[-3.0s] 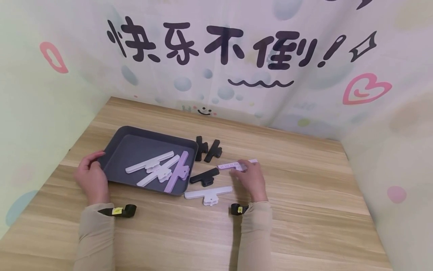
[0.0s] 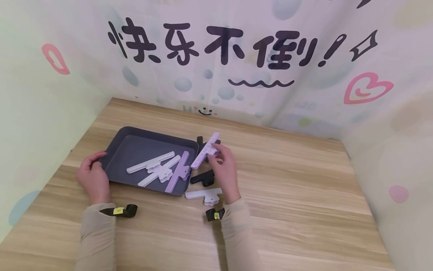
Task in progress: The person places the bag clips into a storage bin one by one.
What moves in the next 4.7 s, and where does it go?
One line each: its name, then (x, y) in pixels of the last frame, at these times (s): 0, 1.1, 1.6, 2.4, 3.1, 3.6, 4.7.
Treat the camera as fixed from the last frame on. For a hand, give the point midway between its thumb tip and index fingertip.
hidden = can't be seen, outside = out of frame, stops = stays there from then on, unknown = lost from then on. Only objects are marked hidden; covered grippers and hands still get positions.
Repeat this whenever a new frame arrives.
purple bag clip: (206, 151) (179, 162) (175, 167) (172, 164) (169, 160) stops
right hand: (210, 150) (183, 162) (178, 166) (179, 166) (180, 166) (193, 159) (217, 157)

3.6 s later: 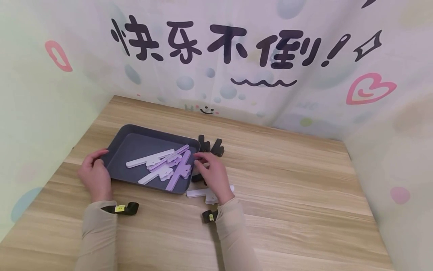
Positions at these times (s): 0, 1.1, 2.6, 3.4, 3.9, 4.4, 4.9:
black bag clip: (200, 178) (200, 178) (204, 175) (207, 170) (208, 167) (206, 166) (203, 160)
right hand: (194, 158) (219, 156) (203, 172) (209, 168) (211, 167) (210, 164) (207, 158)

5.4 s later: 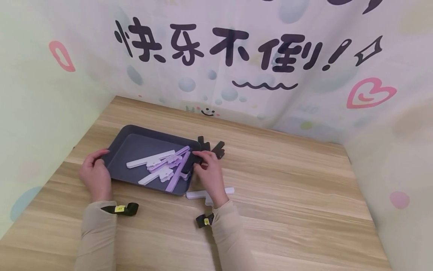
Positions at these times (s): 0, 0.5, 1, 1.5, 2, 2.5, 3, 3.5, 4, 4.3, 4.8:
black bag clip: (189, 164) (182, 164) (181, 166) (176, 163) (172, 157) (172, 160) (172, 156) (169, 158) (160, 157) stops
right hand: (194, 158) (187, 162) (185, 161) (180, 161) (176, 156) (175, 156) (176, 154) (174, 156) (164, 164) (160, 168) (163, 165)

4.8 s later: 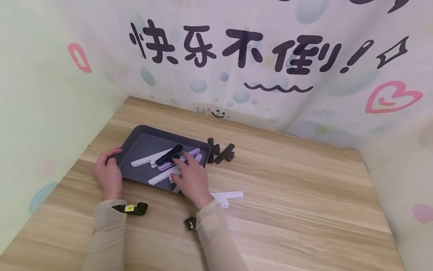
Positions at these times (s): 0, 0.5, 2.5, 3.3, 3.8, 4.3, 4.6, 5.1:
right hand: (173, 166) (186, 158) (223, 157) (222, 160) (225, 157) (227, 154) (227, 153) (221, 152)

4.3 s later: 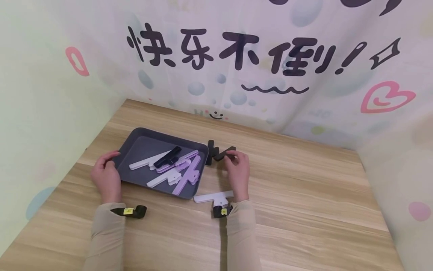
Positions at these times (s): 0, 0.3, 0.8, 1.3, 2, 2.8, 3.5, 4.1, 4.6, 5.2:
black bag clip: (225, 154) (225, 153) (218, 151) (205, 153) (176, 160) (172, 158) (172, 146) stops
right hand: (225, 155) (225, 154) (219, 154) (206, 153) (176, 161) (175, 160) (172, 163) (197, 153) (207, 164) (216, 189)

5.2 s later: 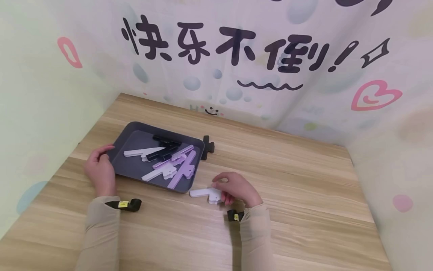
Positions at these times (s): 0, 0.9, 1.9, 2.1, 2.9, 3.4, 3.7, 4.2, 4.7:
white bag clip: (212, 193) (212, 178) (212, 170) (213, 171) (213, 171) (214, 174) (214, 174) (212, 169) (203, 165)
right hand: (211, 183) (214, 175) (216, 173) (217, 172) (216, 171) (219, 172) (220, 170) (220, 166) (212, 165)

